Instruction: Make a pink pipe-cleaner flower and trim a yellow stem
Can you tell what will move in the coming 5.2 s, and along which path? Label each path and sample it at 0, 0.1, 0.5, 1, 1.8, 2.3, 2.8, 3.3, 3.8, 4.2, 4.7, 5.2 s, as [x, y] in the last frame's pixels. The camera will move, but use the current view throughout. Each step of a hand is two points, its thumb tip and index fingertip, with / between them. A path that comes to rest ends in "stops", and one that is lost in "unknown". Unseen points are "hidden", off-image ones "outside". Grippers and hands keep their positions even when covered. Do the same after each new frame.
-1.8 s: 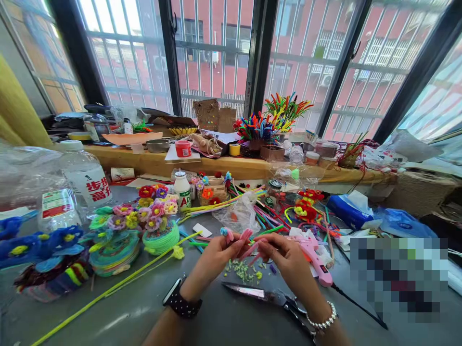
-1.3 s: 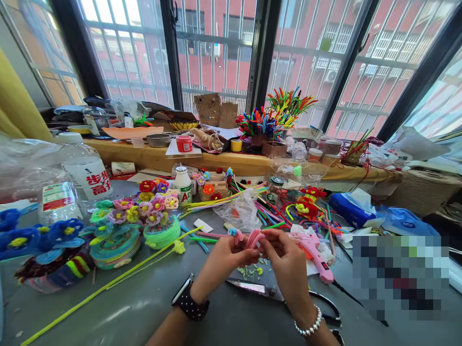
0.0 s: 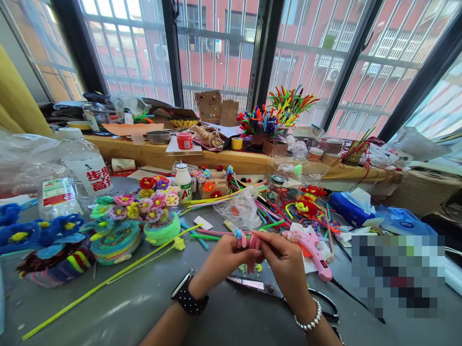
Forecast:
pink pipe-cleaner flower with blue center: [248, 241] [249, 241] [242, 233] [204, 206] [206, 205] [240, 229] [243, 235] [226, 217] [231, 222] [236, 226] [239, 232] [243, 231]
single pink pipe cleaner: [212, 233] [212, 233] [212, 233] [219, 234] [264, 216] [255, 213] [262, 215] [253, 222] [252, 228] [253, 227] hidden hidden
left hand: [262, 252]/[259, 268] [261, 252]/[258, 269] [243, 240]/[249, 242] [214, 210]/[216, 209] [213, 209]/[217, 209] [251, 233]/[253, 240] [253, 242]/[256, 246] [233, 221]/[238, 220] [240, 225]/[245, 232] [247, 232]/[250, 240] [251, 236]/[252, 253] [253, 240]/[253, 259]
right hand: [261, 242]/[251, 234] [260, 242]/[251, 233] [254, 238]/[248, 233] [237, 235]/[232, 236] [258, 226]/[255, 230] [252, 227]/[247, 235] [251, 230]/[247, 232] [263, 230]/[262, 239] [260, 235]/[260, 250] [256, 241]/[248, 226] [253, 236]/[242, 224] [256, 229]/[246, 227]

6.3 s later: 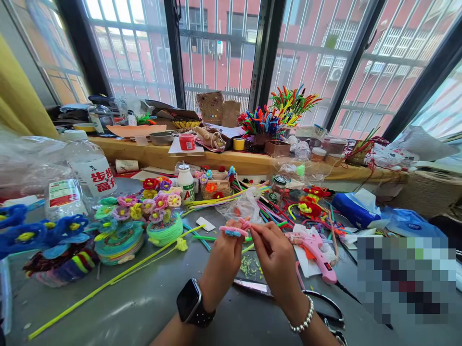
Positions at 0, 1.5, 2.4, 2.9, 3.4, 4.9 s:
pink pipe-cleaner flower with blue center: [236, 229] [237, 237] [240, 237] [239, 244] [238, 238] [229, 234]
left hand: [244, 235]/[254, 224] [241, 239]/[249, 237] [242, 240]/[249, 247] [247, 247]/[248, 262] [242, 245]/[241, 262] [236, 230]/[234, 245]
right hand: [255, 234]/[247, 229] [255, 239]/[249, 234] [253, 241]/[251, 242] [257, 241]/[262, 257] [247, 255]/[252, 258] [252, 241]/[251, 244]

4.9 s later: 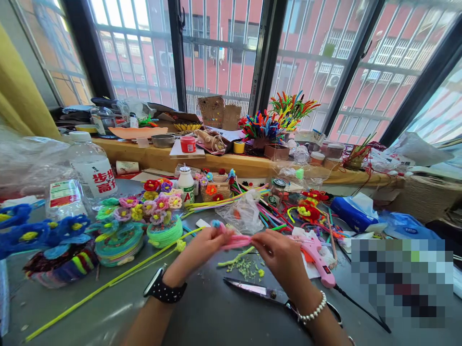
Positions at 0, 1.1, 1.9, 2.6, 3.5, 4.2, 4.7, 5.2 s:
pink pipe-cleaner flower with blue center: [229, 235] [237, 249] [237, 249] [242, 244] [235, 237] [245, 245] [242, 245] [235, 256]
left hand: [236, 232]/[234, 247] [248, 250]/[233, 273] [245, 245]/[229, 262] [247, 247]/[257, 246] [239, 245]/[233, 260] [250, 248]/[257, 245] [240, 253]/[242, 264] [237, 270]/[228, 283]
right hand: [252, 243]/[250, 246] [249, 258]/[251, 260] [247, 250]/[248, 254] [256, 245]/[255, 248] [250, 246]/[250, 252] [258, 246]/[256, 249] [255, 251]/[254, 255] [249, 264]/[248, 272]

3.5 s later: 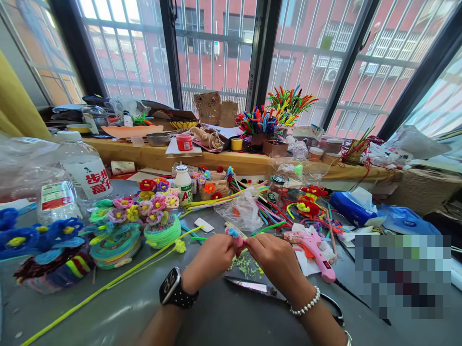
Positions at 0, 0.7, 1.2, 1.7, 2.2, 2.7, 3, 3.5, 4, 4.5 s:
pink pipe-cleaner flower with blue center: [235, 235] [244, 243] [241, 243] [234, 254] [233, 242] [241, 241] [239, 241] [233, 236] [233, 242] [235, 238]
left hand: [238, 244]/[232, 258] [249, 246]/[256, 243] [239, 252]/[242, 263] [237, 269]/[228, 282] [242, 243]/[236, 256] [240, 246]/[246, 256] [239, 246]/[243, 255] [243, 245]/[233, 258] [242, 244]/[232, 258] [244, 245]/[243, 254]
right hand: [249, 244]/[250, 250] [257, 244]/[256, 246] [254, 249]/[254, 253] [249, 263]/[248, 270] [248, 245]/[248, 249] [254, 246]/[253, 248] [251, 248]/[251, 249] [248, 244]/[248, 249] [249, 246]/[244, 244] [251, 247]/[253, 249]

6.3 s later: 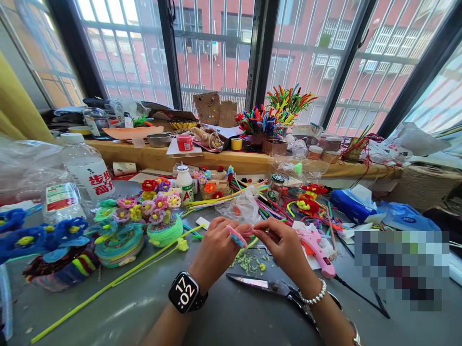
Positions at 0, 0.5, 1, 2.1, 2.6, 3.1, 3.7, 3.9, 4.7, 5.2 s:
pink pipe-cleaner flower with blue center: [239, 234] [237, 251] [238, 265] [237, 252] [235, 238] [233, 235] [235, 233] [232, 233] [219, 214] [215, 216]
large black-handled scissors: [279, 288] [279, 288] [279, 288] [279, 288] [279, 288] [279, 288] [279, 288] [279, 288] [286, 294] [288, 304]
left hand: [247, 238]/[252, 228] [245, 245]/[257, 235] [244, 248]/[258, 240] [241, 239]/[251, 238] [238, 232]/[247, 236] [237, 234]/[248, 237] [237, 237]/[244, 242] [238, 238]/[244, 243] [225, 219]/[225, 216] [223, 218]/[223, 214]
right hand: [255, 231]/[252, 234] [259, 226]/[256, 240] [258, 233]/[263, 249] [255, 236]/[254, 251] [250, 233]/[250, 246] [250, 234]/[250, 245] [256, 236]/[255, 240] [260, 232]/[258, 235] [316, 298]/[305, 290] [336, 343]/[320, 330]

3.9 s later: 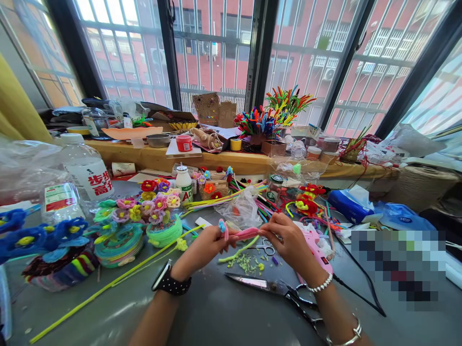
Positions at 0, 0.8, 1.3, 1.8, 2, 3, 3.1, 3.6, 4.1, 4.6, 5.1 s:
pink pipe-cleaner flower with blue center: [231, 233] [219, 214] [215, 216] [211, 214] [211, 212] [213, 219] stops
large black-handled scissors: [278, 287] [285, 291] [287, 301] [294, 287] [271, 276] [255, 276] [255, 275] [258, 273] [254, 272] stops
left hand: [238, 238]/[243, 243] [224, 219]/[224, 216] [222, 218]/[222, 214] [219, 214]/[218, 212] [217, 213]/[215, 213] [237, 225]/[235, 229] [238, 225]/[235, 229] [239, 226]/[235, 231] [238, 226]/[234, 232] [241, 231]/[236, 236] [241, 231]/[236, 237]
right hand: [259, 232]/[257, 235] [314, 297]/[303, 289] [334, 341]/[318, 328] outside/[295, 317] [311, 337]/[274, 311] outside/[259, 318] [297, 345]/[259, 317] [274, 313]/[260, 310] [257, 314]/[260, 314] [265, 316]/[259, 313] [258, 322]/[261, 319]

